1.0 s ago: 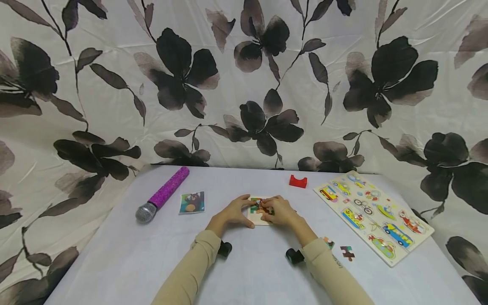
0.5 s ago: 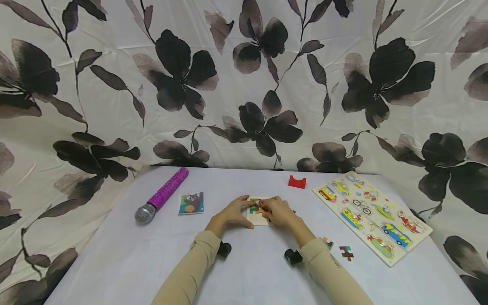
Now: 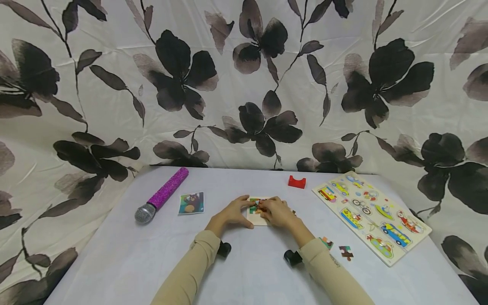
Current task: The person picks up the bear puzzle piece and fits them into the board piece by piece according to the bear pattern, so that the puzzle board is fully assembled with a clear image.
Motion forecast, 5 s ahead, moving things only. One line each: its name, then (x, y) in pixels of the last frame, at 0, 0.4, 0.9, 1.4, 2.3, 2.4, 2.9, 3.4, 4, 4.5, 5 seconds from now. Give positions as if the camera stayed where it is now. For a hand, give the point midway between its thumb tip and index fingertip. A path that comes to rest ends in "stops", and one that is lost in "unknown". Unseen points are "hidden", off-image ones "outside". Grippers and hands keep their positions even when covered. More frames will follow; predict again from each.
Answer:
teal and orange corner jigsaw piece: (326, 243) (326, 243) (326, 243) (326, 243) (326, 243) (326, 243) (325, 243) (320, 222) (299, 200) (286, 194) (275, 191)
right hand: (252, 210) (253, 207) (255, 207) (254, 211) (273, 207) (285, 212) (314, 238) (310, 222) (291, 197) (278, 191) (270, 189)

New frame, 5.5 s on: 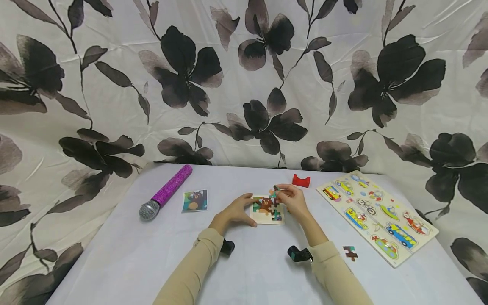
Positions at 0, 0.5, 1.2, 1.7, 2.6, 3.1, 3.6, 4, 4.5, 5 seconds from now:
teal and orange corner jigsaw piece: (274, 192) (274, 189) (270, 197) (261, 203) (258, 212) stops
right hand: (269, 189) (267, 188) (263, 194) (257, 202) (249, 208) (248, 212) (247, 215) (248, 217) (248, 216) (253, 217)

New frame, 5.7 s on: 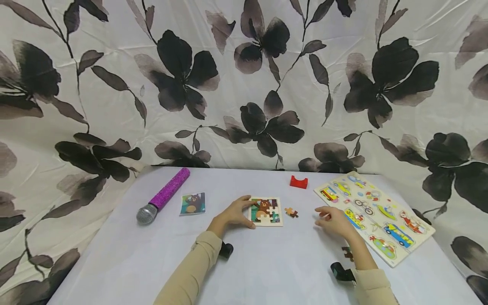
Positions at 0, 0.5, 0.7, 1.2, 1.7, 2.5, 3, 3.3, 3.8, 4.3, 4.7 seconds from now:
dark brown and teal jigsaw piece: (348, 253) (347, 252) (347, 251) (324, 216) (297, 192) (284, 190) (281, 193) (279, 193) (275, 196) (274, 203) (273, 208)

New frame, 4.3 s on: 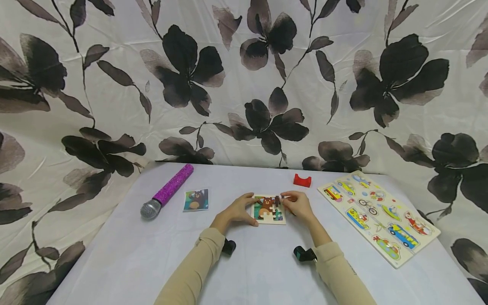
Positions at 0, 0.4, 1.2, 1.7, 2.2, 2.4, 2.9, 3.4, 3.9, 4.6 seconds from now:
right hand: (273, 197) (271, 203) (271, 203) (268, 204) (269, 205) (270, 205) (269, 207) (268, 207) (268, 207) (271, 205)

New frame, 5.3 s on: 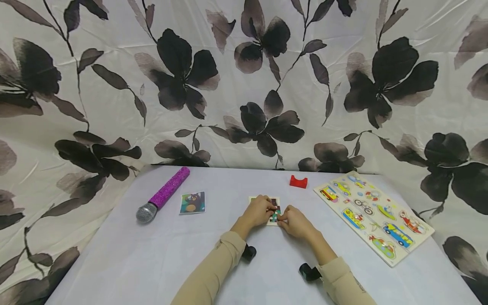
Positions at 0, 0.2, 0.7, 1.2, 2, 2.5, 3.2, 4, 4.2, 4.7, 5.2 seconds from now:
wooden bear puzzle board: (265, 211) (265, 211) (265, 211) (265, 211) (265, 211) (265, 211) (265, 208) (263, 201) stops
dark brown and teal jigsaw piece: (274, 209) (275, 209) (274, 211) (274, 210) (274, 210) (273, 210) (285, 188) (280, 190) (275, 193) (271, 197) (271, 200)
right hand: (271, 220) (271, 222) (271, 218) (269, 210) (268, 211) (268, 212) (280, 186) (275, 187) (272, 190) (266, 196) (262, 198)

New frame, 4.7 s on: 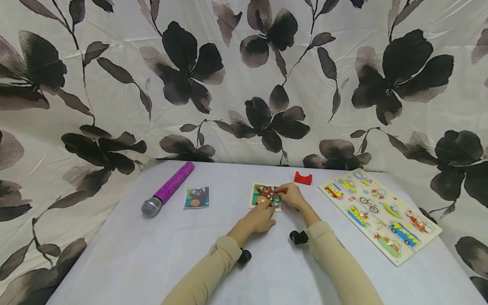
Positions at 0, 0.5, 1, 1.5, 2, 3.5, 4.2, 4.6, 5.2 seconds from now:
orange and brown jigsaw piece: hidden hidden hidden hidden hidden (284, 184) (264, 199) stops
left hand: (269, 213) (269, 212) (268, 213) (266, 204) (267, 203) (252, 199) stops
right hand: (270, 192) (266, 194) (263, 194) (267, 197) (276, 196) (276, 183) (257, 198) (255, 203) (261, 206)

